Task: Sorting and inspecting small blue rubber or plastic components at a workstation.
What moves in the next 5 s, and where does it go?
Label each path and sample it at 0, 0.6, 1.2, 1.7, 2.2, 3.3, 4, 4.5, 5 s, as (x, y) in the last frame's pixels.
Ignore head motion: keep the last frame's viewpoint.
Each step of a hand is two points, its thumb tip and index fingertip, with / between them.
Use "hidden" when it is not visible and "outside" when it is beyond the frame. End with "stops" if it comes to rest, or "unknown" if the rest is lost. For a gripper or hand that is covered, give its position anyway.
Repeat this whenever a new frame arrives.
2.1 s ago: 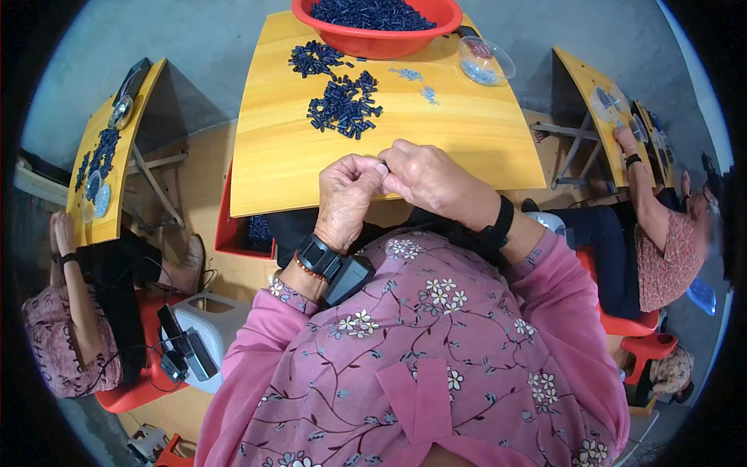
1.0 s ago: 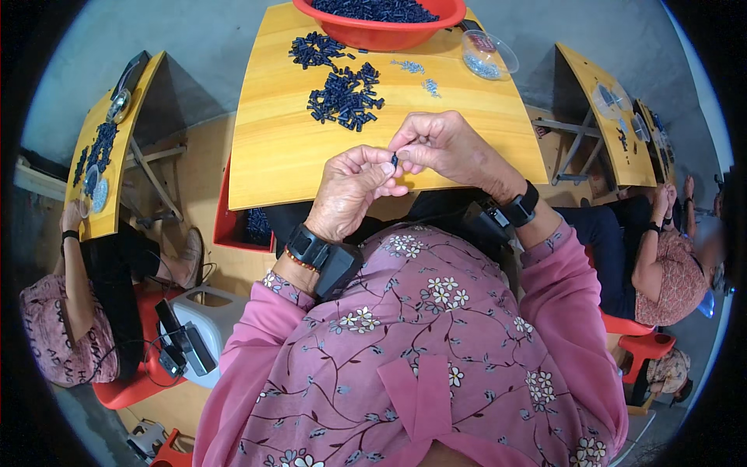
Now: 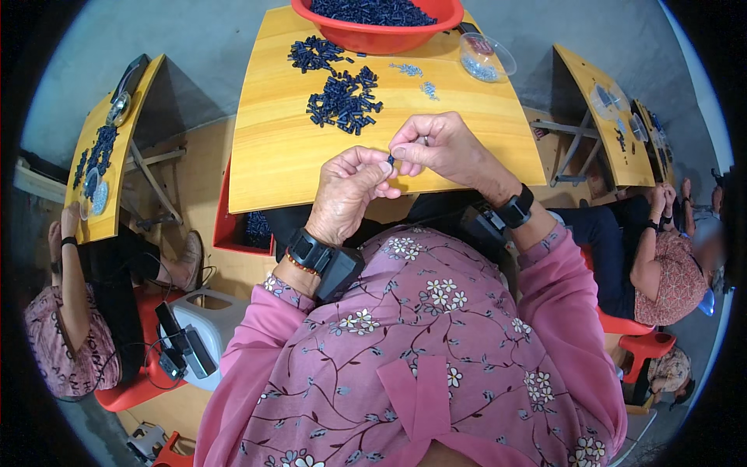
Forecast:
left hand: (382, 164)/(388, 159) (383, 164)/(389, 162) (375, 161)/(383, 161) (382, 164)/(386, 167) (371, 163)/(376, 164) (204, 167)/(199, 169) (384, 155)/(384, 154) (363, 145)/(369, 143) (358, 150)/(366, 145)
right hand: (398, 146)/(397, 151) (399, 152)/(399, 156) (390, 177)/(386, 153) (386, 182)/(390, 163) (376, 181)/(385, 168) (380, 123)/(386, 121) (404, 156)/(405, 152) (447, 101)/(446, 94) (444, 98)/(446, 98)

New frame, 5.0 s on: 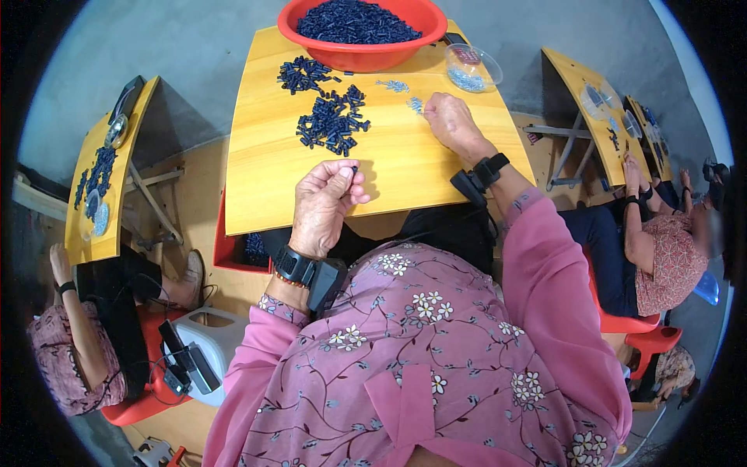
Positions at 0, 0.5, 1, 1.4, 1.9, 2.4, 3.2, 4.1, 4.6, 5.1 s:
small dark blue plastic cap: (354, 169) (363, 173) (368, 173) (370, 175) (371, 176) (369, 174) (356, 168) (349, 166) (351, 166) (359, 168)
small dark blue plastic tube: hidden hidden hidden hidden hidden hidden hidden (368, 142) (373, 149) (378, 157)
left hand: (346, 170)/(355, 165) (355, 173)/(360, 169) (361, 174)/(365, 173) (365, 176)/(366, 174) (364, 178)/(368, 174) (361, 178)/(365, 173) (354, 171)/(358, 162) (349, 169)/(352, 162) (348, 170)/(351, 162) (356, 172)/(359, 164)
right hand: (432, 112)/(434, 111) (391, 159)/(389, 158) (379, 169)/(374, 170) (378, 173)/(375, 172) (380, 175)/(369, 170) (381, 175)/(376, 173) (374, 137)/(370, 131) (378, 149)/(380, 146) (384, 151)/(378, 146) (384, 155)/(376, 154)

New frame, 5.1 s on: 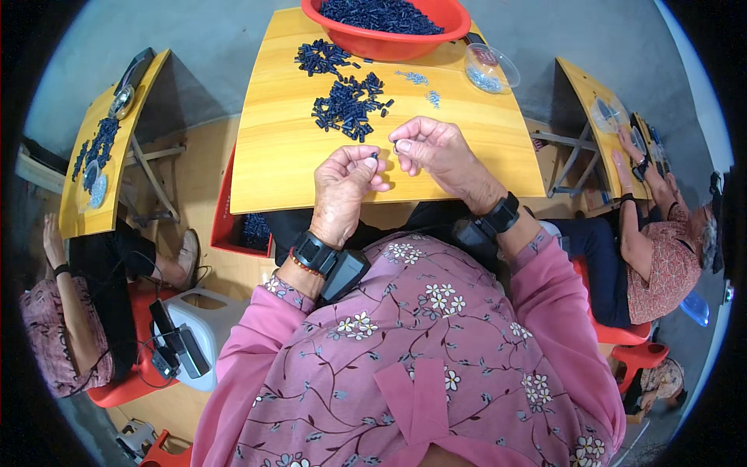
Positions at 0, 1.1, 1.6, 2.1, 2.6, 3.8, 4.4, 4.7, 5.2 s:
small dark blue plastic cap: (375, 155) (382, 159) (382, 159) (382, 161) (381, 157) (386, 167) stops
small dark blue plastic tube: (396, 146) (388, 152) (385, 153) (383, 156) (382, 154) (386, 161) stops
left hand: (372, 159)/(375, 151) (378, 162)/(382, 159) (378, 163)/(383, 160) (380, 164)/(384, 161) (376, 161)/(382, 161) (378, 161)/(389, 166) (384, 168)/(390, 174) stops
right hand: (402, 144)/(394, 142) (397, 152)/(389, 145) (394, 153)/(387, 146) (390, 162)/(387, 158) (395, 172)/(387, 143) (392, 177)/(382, 152) (386, 182)/(389, 172) (388, 182)/(389, 169) (388, 182)/(396, 172)

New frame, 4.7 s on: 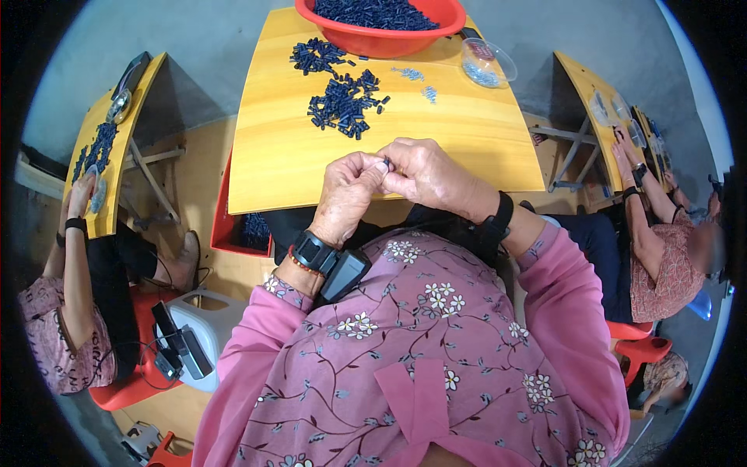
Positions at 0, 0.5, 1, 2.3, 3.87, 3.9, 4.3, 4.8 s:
small dark blue plastic cap: (388, 163) (385, 162) (365, 152) hidden hidden hidden hidden hidden
small dark blue plastic tube: (388, 161) (385, 160) (365, 149) hidden hidden hidden hidden hidden
small dark blue plastic cap: hidden hidden hidden (396, 150) (356, 145) (356, 145) (364, 148) (372, 152)
left hand: (383, 165)/(389, 170) (382, 162)/(388, 170) (359, 156)/(365, 158) (392, 158)/(391, 142) (362, 148)/(358, 148) (361, 148)/(357, 148) (366, 150)/(364, 148) (375, 159)/(372, 150)
right hand: (385, 180)/(385, 166) (384, 179)/(393, 169) (388, 172)/(386, 155) (412, 145)/(398, 151) (443, 117)/(442, 115) (441, 119)/(442, 118) (422, 135)/(421, 136) (398, 152)/(390, 147)

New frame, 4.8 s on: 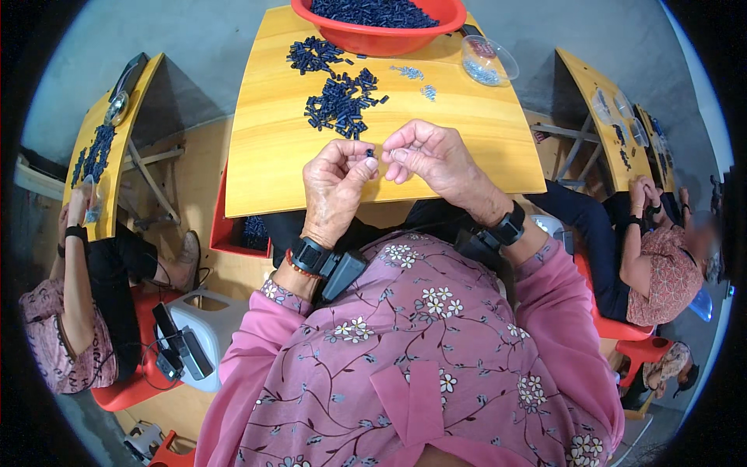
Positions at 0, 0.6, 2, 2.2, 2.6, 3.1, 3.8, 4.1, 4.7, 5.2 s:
small dark blue plastic cap: (370, 153) (374, 155) (379, 159) (377, 157) (377, 160) (379, 164) (317, 130) stops
left hand: (373, 161)/(369, 151) (375, 162)/(375, 151) (380, 168)/(375, 160) (378, 166)/(371, 160) (378, 166)/(371, 161) (378, 169)/(370, 166) (314, 136)/(312, 131) (314, 138)/(311, 133) (316, 137)/(314, 131) (320, 138)/(318, 131)
right hand: (396, 153)/(388, 149) (398, 155)/(390, 150) (388, 157)/(381, 154) (392, 155)/(384, 149) (389, 161)/(385, 161) (393, 165)/(385, 163) (378, 127)/(364, 119) (371, 141)/(360, 135) (367, 128)/(356, 123) (389, 135)/(382, 128)

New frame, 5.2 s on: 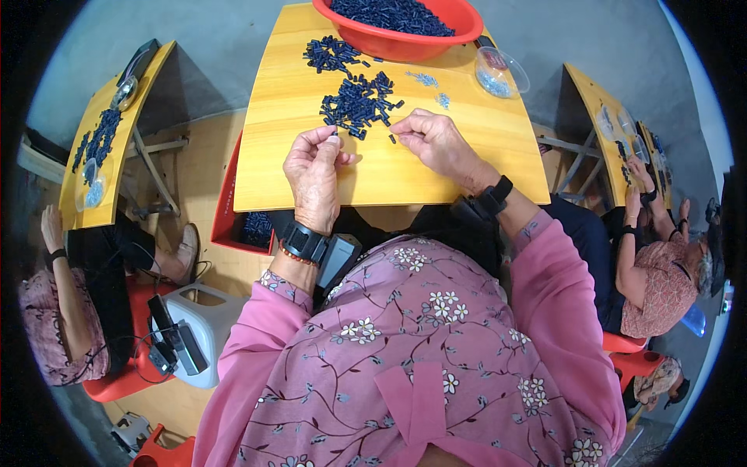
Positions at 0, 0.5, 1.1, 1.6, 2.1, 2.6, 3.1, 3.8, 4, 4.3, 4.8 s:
small dark blue plastic cap: (335, 133) (345, 137) (368, 144) (373, 146) (374, 148) (375, 148) (377, 150) (383, 157) (386, 156) (385, 155) (392, 164)
small dark blue plastic tube: (392, 139) (392, 138) (385, 135) (376, 139) (377, 142) (377, 143) (380, 146) (384, 154) (388, 153) (384, 152) (392, 159)
left hand: (335, 138)/(333, 131) (345, 142)/(343, 134) (366, 150)/(365, 142) (371, 152)/(371, 147) (376, 153)/(374, 148) (374, 153)/(374, 146) (379, 155)/(378, 149) (383, 162)/(381, 158) (387, 160)/(386, 157) (380, 159)/(384, 157) (379, 159)/(389, 161)
right hand: (402, 139)/(396, 133) (401, 138)/(396, 131) (391, 136)/(388, 134) (384, 140)/(381, 136) (384, 140)/(382, 138) (387, 139)/(385, 139) (388, 142)/(387, 141) (390, 154)/(391, 159) (400, 156)/(390, 151) (390, 177)/(384, 149) (396, 176)/(392, 153)

